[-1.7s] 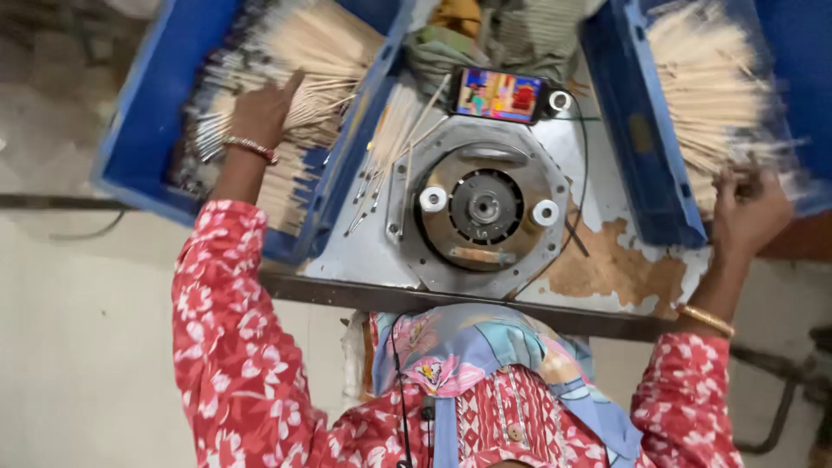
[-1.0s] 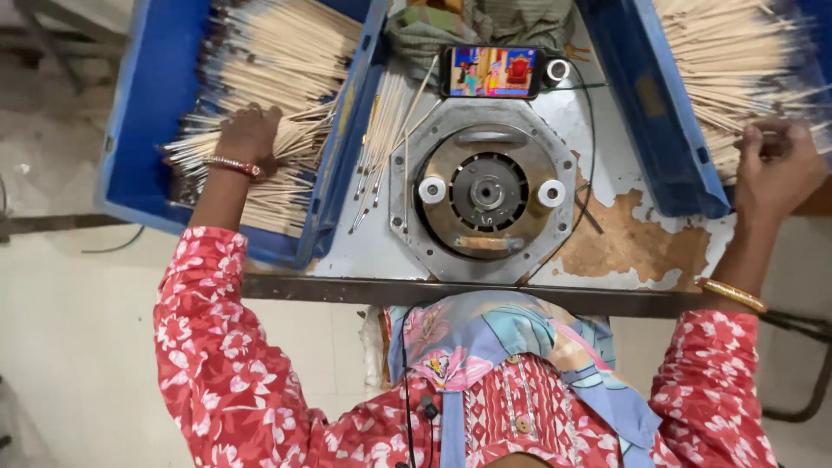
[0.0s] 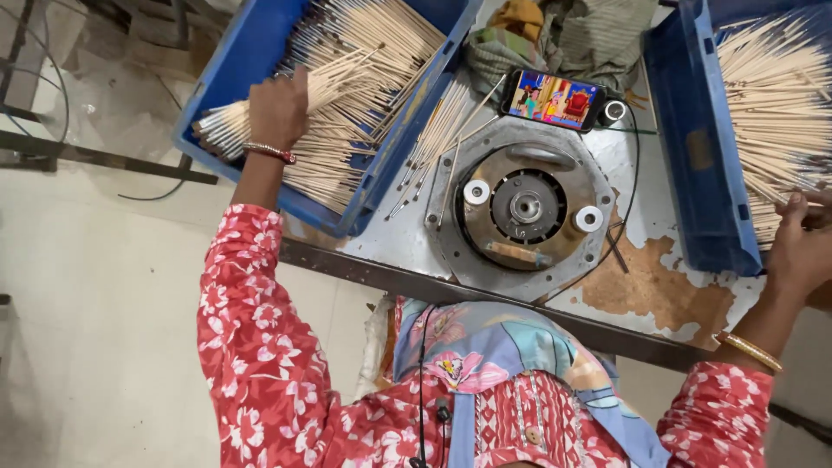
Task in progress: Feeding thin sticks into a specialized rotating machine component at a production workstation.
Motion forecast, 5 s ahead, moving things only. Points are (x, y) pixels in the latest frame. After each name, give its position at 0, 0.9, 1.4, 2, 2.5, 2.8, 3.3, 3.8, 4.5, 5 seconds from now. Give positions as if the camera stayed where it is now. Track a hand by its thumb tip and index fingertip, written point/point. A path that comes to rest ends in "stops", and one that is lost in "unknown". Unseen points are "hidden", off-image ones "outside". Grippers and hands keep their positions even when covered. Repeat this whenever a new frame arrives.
large bundle of wooden paintbrushes: (286, 99) (483, 212) (519, 233) (496, 244) (445, 244) (434, 273) (434, 273) (436, 280) (439, 268) (446, 279)
small bunch of wooden paintbrushes: hidden hidden hidden hidden (515, 219) (601, 216) (609, 209) (549, 210) (579, 216) (566, 208)
left hand: (298, 109)/(297, 78) (507, 222)/(513, 186) (542, 225)/(547, 207) (515, 220)/(524, 207) (449, 215)/(450, 198) (438, 249)/(438, 231) (437, 247)/(436, 235) (447, 260)/(443, 241) (456, 245)/(451, 232) (469, 268)/(465, 237)
right hand: (795, 208)/(798, 202) (512, 110)/(516, 101) (588, 39)/(562, 45) (512, 108)/(491, 116) (540, 250)/(531, 255) (616, 249)/(604, 222) (637, 198)/(636, 206) (543, 208)/(544, 212) (605, 216)/(596, 212) (536, 215)/(529, 214)

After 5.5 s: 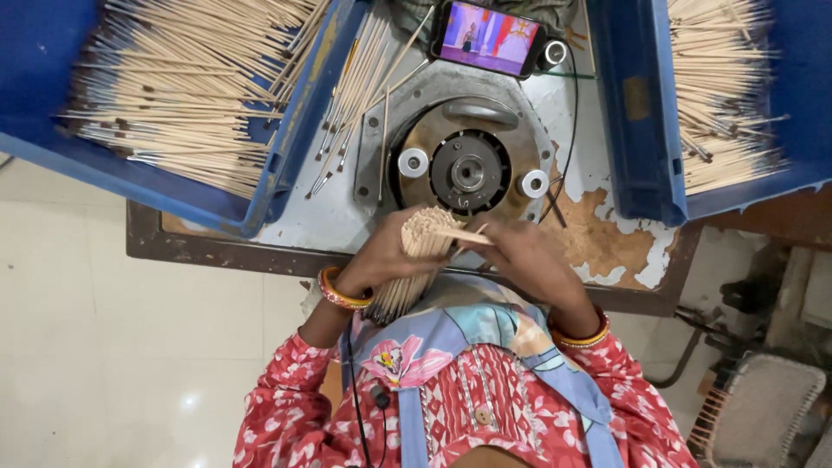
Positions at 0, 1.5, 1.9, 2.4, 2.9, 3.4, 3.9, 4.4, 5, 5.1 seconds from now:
large bundle of wooden paintbrushes: (413, 260) (384, 255) (407, 251) (384, 255) (399, 253) (392, 250) (402, 253) (362, 250) (347, 201) (340, 206)
small bunch of wooden paintbrushes: (471, 238) (472, 170) (450, 220) (477, 166) (513, 194) (487, 170) (502, 172) (595, 159) (568, 140) (514, 127)
left hand: (439, 261)/(446, 220) (402, 239)/(386, 203) (432, 251)/(434, 211) (400, 234)/(381, 201) (422, 238)/(418, 199) (412, 241)/(394, 204) (421, 236)/(401, 194) (372, 221)/(361, 203) (353, 174)/(337, 153) (351, 186)/(333, 158)
right hand: (474, 247)/(465, 221) (482, 175)/(482, 158) (458, 234)/(457, 212) (486, 177)/(485, 158) (489, 206)/(484, 192) (484, 178)/(480, 167) (514, 183)/(516, 167) (560, 149)/(556, 157) (536, 136)/(540, 141) (488, 128)/(493, 127)

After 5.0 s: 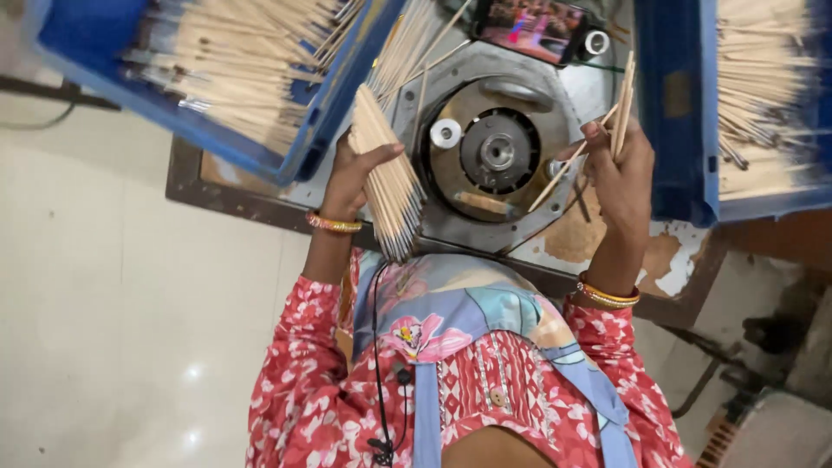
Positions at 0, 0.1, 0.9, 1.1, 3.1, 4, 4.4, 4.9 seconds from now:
large bundle of wooden paintbrushes: (385, 173) (379, 177) (441, 178) (533, 234) (561, 236) (425, 222) (429, 217) (386, 224)
small bunch of wooden paintbrushes: (618, 130) (564, 111) hidden hidden hidden hidden hidden hidden
left hand: (395, 146)/(381, 125) (392, 157)/(377, 129) (466, 154)/(450, 120) (561, 222)/(567, 181) (384, 414)/(374, 338) (427, 209)/(433, 168) (448, 210)/(448, 183) (389, 175)/(398, 178)
right hand: (585, 123)/(588, 129) (538, 109)/(542, 110) (667, 135)/(679, 119) (539, 166)/(543, 118) (586, 198)/(589, 173) (406, 159)/(403, 137) (451, 196)/(465, 176) (623, 168)/(601, 167)

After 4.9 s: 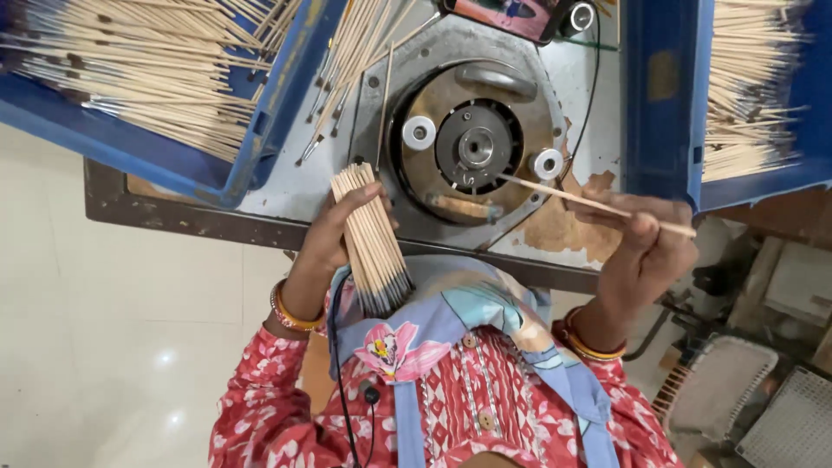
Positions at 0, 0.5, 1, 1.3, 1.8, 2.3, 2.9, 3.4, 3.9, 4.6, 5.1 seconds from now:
large bundle of wooden paintbrushes: (370, 239) (379, 226) (390, 221) (373, 230) (410, 226) (379, 237) (400, 228) (410, 237) (399, 203) (409, 225) (398, 222)
small bunch of wooden paintbrushes: (595, 205) (518, 137) (517, 215) (507, 147) (464, 204) (492, 146) (507, 140) (463, 205) (511, 133) (497, 199) (502, 136)
left hand: (370, 187)/(380, 186) (398, 206)/(388, 179) (421, 204)/(403, 167) (391, 200)/(384, 178) (440, 226)/(442, 186) (396, 209)/(387, 188) (424, 208)/(410, 173) (438, 220)/(424, 182) (413, 154)/(400, 130) (443, 218)/(437, 164) (417, 198)/(410, 166)
right hand: (635, 190)/(608, 183) (495, 138)/(494, 135) (543, 214)/(532, 213) (507, 154)/(504, 139) (473, 219)/(475, 204) (493, 152)/(499, 136) (524, 156)/(522, 137) (472, 200)/(470, 181) (531, 158)/(535, 136) (501, 209)/(500, 181) (507, 146)/(505, 122)

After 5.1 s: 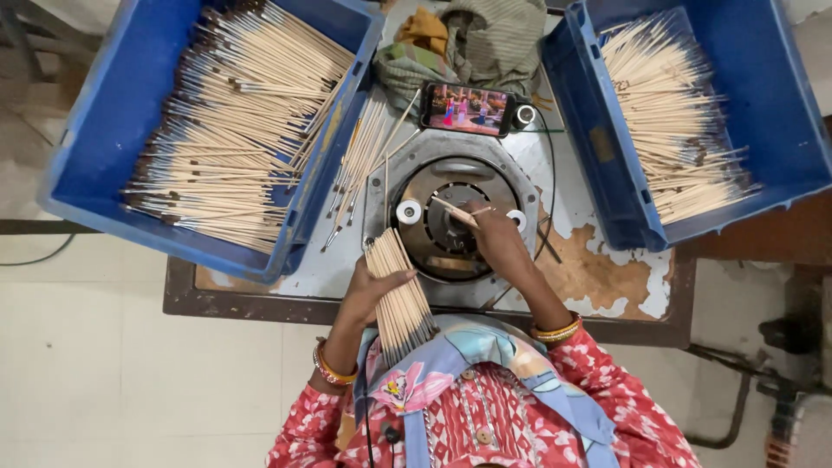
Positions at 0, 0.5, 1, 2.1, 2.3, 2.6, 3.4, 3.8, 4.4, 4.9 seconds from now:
small bunch of wooden paintbrushes: (467, 217) (475, 206) (445, 248) (473, 205) (455, 213) (456, 238) (459, 236) (458, 210) (446, 253) (454, 222)
left hand: (409, 274)/(403, 252) (416, 267)/(408, 252) (425, 284)/(415, 251) (416, 275)/(407, 261) (401, 276)/(396, 253) (419, 280)/(410, 255) (419, 279)/(408, 251) (422, 282)/(414, 263) (429, 284)/(432, 250) (409, 286)/(403, 264)
right hand: (473, 224)/(466, 207) (490, 217)/(491, 213) (452, 256)/(445, 234) (486, 228)/(481, 211) (474, 221)/(469, 203) (453, 252)/(446, 229) (454, 252)/(448, 231) (481, 227)/(476, 202) (461, 269)/(458, 252) (466, 222)/(461, 212)

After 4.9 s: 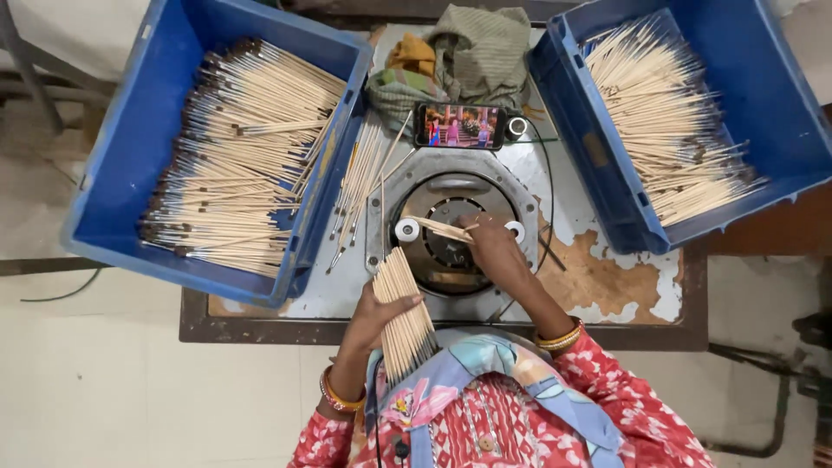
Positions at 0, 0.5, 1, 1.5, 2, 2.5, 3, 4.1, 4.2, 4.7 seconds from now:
large bundle of wooden paintbrushes: (403, 316) (414, 314) (410, 309) (407, 312) (405, 306) (405, 308) (410, 315) (408, 315) (411, 317) (386, 323)
small bunch of wooden paintbrushes: (455, 233) (459, 229) (434, 278) (456, 226) (488, 237) (456, 239) (455, 231) (454, 233) (458, 235) (450, 220)
left hand: (415, 297)/(409, 276) (433, 297)/(426, 280) (435, 300)/(427, 269) (416, 301)/(409, 280) (429, 295)/(420, 271) (422, 291)/(413, 271) (420, 283)/(412, 268) (421, 302)/(416, 287) (423, 301)/(417, 285) (396, 304)/(388, 286)
right hand: (467, 232)/(462, 222) (482, 243)/(478, 225) (449, 282)/(450, 259) (475, 236)/(469, 224) (476, 255)/(476, 236) (463, 254)/(456, 238) (477, 235)/(468, 215) (476, 242)/(470, 225) (478, 242)/(473, 222) (429, 236)/(424, 231)

